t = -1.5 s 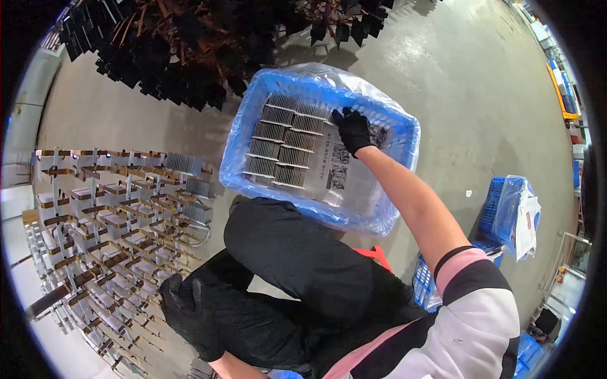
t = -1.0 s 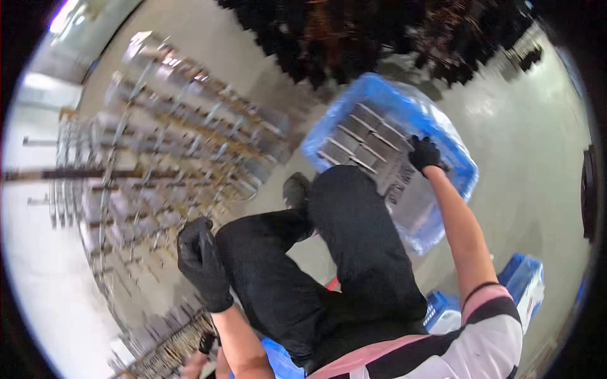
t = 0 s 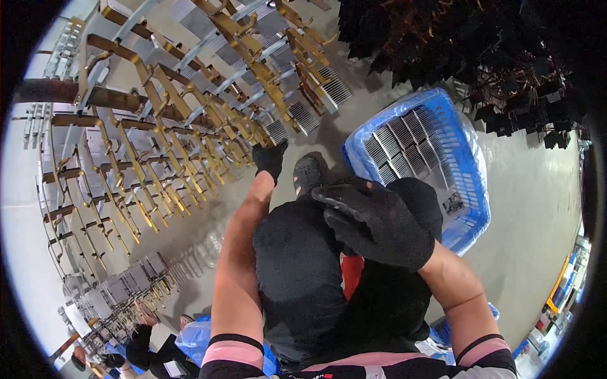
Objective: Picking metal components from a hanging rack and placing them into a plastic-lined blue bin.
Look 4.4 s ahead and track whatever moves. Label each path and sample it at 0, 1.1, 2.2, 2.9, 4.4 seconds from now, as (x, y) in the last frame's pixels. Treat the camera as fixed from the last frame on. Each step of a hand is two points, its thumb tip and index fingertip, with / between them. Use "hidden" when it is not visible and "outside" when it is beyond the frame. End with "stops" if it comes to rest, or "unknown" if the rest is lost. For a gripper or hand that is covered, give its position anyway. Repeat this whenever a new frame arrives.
finned aluminium heat sink: (276, 133) (207, 238) (424, 174) (416, 169) hidden
finned aluminium heat sink: (303, 117) (303, 117) (303, 117) (303, 117) (318, 85)
left hand: (282, 142)/(266, 145) (222, 244)/(215, 248) (319, 240)/(305, 220) (298, 242)/(276, 226) (326, 100)/(325, 87)
right hand: (334, 225)/(318, 197) (338, 217)/(341, 179) (424, 185)/(429, 167) (421, 178)/(424, 159) (319, 103)/(321, 88)

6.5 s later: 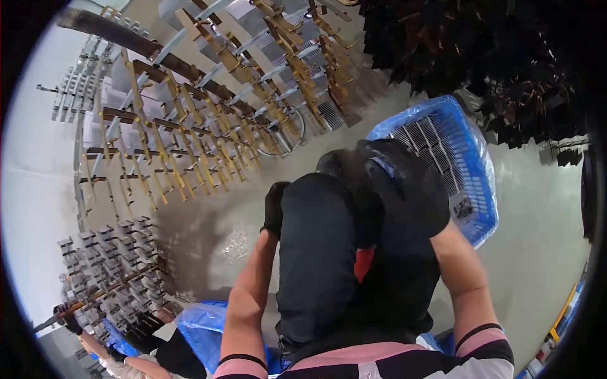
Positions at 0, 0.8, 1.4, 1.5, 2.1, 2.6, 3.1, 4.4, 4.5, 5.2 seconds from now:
metal hanging rack with brass hooks: (209, 90) (209, 90) (209, 90) (209, 90) (209, 90) (209, 90) (209, 90) (209, 90) (209, 90) (221, 86)
finned aluminium heat sink: (329, 114) (331, 109) (330, 112) (335, 112) (335, 122) (290, 168) (419, 231) (427, 193) (426, 193) hidden
left hand: (283, 185)/(289, 187) (340, 125)/(324, 125) (339, 127)/(308, 122) (346, 130)/(324, 130) (333, 139)/(318, 132) (288, 188)/(272, 181) (340, 236)/(302, 230) (311, 184)/(289, 164) (304, 188)/(281, 165) (111, 9)/(103, 10)
right hand: (383, 170)/(374, 148) (383, 160)/(373, 142) (378, 162)/(369, 141) (381, 162)/(372, 142) (376, 162)/(369, 141) (374, 156)/(375, 128) (341, 244)/(389, 165) (414, 194)/(422, 178) (414, 193)/(420, 178) outside

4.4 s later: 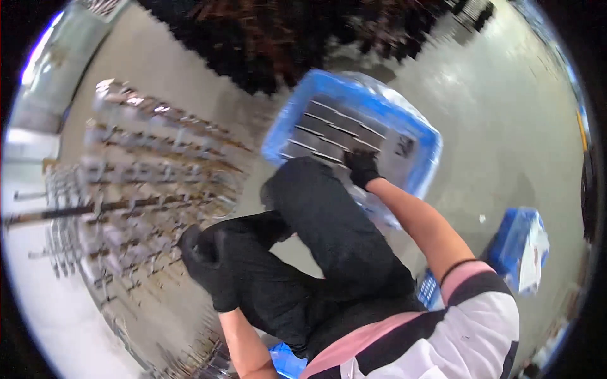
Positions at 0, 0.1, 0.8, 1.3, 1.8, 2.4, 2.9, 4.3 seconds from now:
metal hanging rack with brass hooks: (147, 204) (147, 204) (150, 198) (155, 193) (157, 209) (158, 198) (161, 209) (156, 218)
finned aluminium heat sink: hidden hidden hidden hidden hidden (96, 120) (96, 120) (173, 99)
left hand: (214, 235)/(193, 232) (206, 241)/(186, 236) (55, 202)/(50, 201) (69, 178)/(61, 173) (45, 206)/(47, 198) (42, 210)/(43, 198) (39, 192)/(43, 189) (144, 100)/(144, 97)
right hand: (349, 170)/(346, 153) (346, 171)/(343, 155) (143, 80)/(134, 64) (131, 97)/(131, 95) (159, 287)/(135, 235) (237, 371)/(201, 360) (252, 219)/(239, 196) (156, 102)/(152, 97)

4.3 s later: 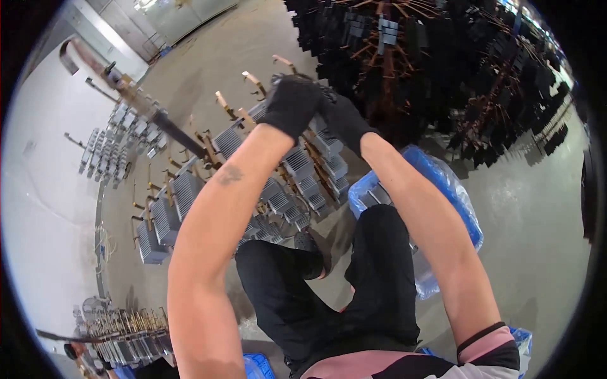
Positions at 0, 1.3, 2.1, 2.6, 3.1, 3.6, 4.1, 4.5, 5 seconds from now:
finned aluminium heat sink: (311, 102) (345, 104) (417, 234) (400, 243) (399, 237) hidden hidden hidden hidden
finned aluminium heat sink: (150, 243) (150, 243) (150, 243) (150, 243) (150, 243) (150, 243) (158, 237) (153, 236) (204, 279)
left hand: (312, 93)/(311, 90) (330, 125)/(321, 91) (317, 205)/(304, 179) (301, 230)/(294, 213) (289, 228)/(281, 217) (146, 258)/(147, 262) (157, 238)/(158, 239) (147, 230)/(152, 230) (215, 302)/(199, 287)
right hand: (316, 99)/(310, 92) (380, 107)/(362, 108) (419, 245)/(431, 224) (399, 255)/(401, 239) (403, 242)/(403, 230) (365, 203)/(363, 189) (345, 219)/(340, 208) (344, 218)/(340, 205) (333, 271)/(321, 244)

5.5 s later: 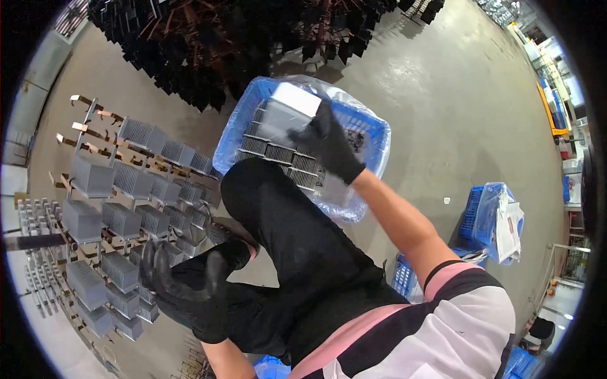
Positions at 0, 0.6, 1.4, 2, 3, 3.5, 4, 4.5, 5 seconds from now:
finned aluminium heat sink: (288, 114) (349, 134) (304, 130) hidden hidden hidden hidden hidden hidden
finned aluminium heat sink: (97, 316) (97, 316) (97, 316) (95, 307) (95, 301) (97, 302) (98, 298) (92, 290) (135, 331)
left hand: (207, 254)/(163, 245) (197, 262)/(171, 257) (134, 290)/(128, 294) (86, 319)/(92, 328) (85, 307)/(90, 310) (86, 308)/(90, 308) (88, 303)/(90, 302) (85, 302)/(96, 302) (151, 343)/(138, 337)
right hand: (290, 136)/(299, 100) (348, 138)/(347, 128) (299, 127)/(295, 113) (206, 210)/(196, 193) (211, 200)/(198, 186) (211, 199)/(198, 186) (194, 242)/(178, 231) (210, 231)/(200, 220) (218, 266)/(199, 249)

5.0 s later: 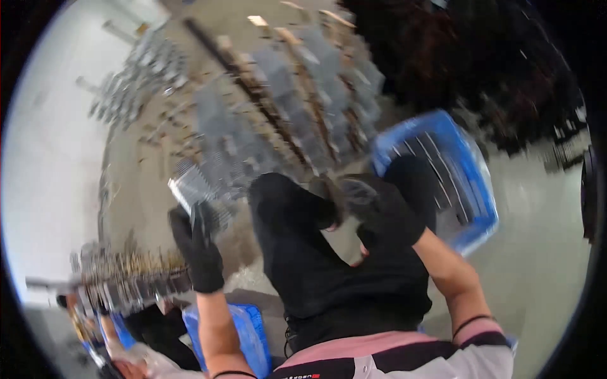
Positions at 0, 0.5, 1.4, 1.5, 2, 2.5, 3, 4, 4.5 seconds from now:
finned aluminium heat sink: (197, 194) (451, 153) (442, 212) (444, 215) hidden hidden hidden hidden (450, 207)
finned aluminium heat sink: (212, 111) (212, 111) (212, 111) (212, 111) (212, 111) (203, 118) (207, 111) (440, 141) (440, 215)
left hand: (206, 216)/(196, 201) (380, 215)/(370, 183) (322, 192)/(314, 178) (317, 189)/(310, 177) (173, 139)/(172, 149) (194, 114)/(194, 121) (208, 122)/(202, 106) (323, 187)/(297, 151) (294, 181)/(282, 166)
right hand: (348, 207)/(341, 184) (459, 166)/(469, 154) (450, 209)/(448, 202) (453, 211)/(452, 204) (399, 143)/(398, 126) (336, 179)/(331, 162) (338, 176)/(334, 157) (444, 159)/(457, 144) (441, 220)/(447, 211)

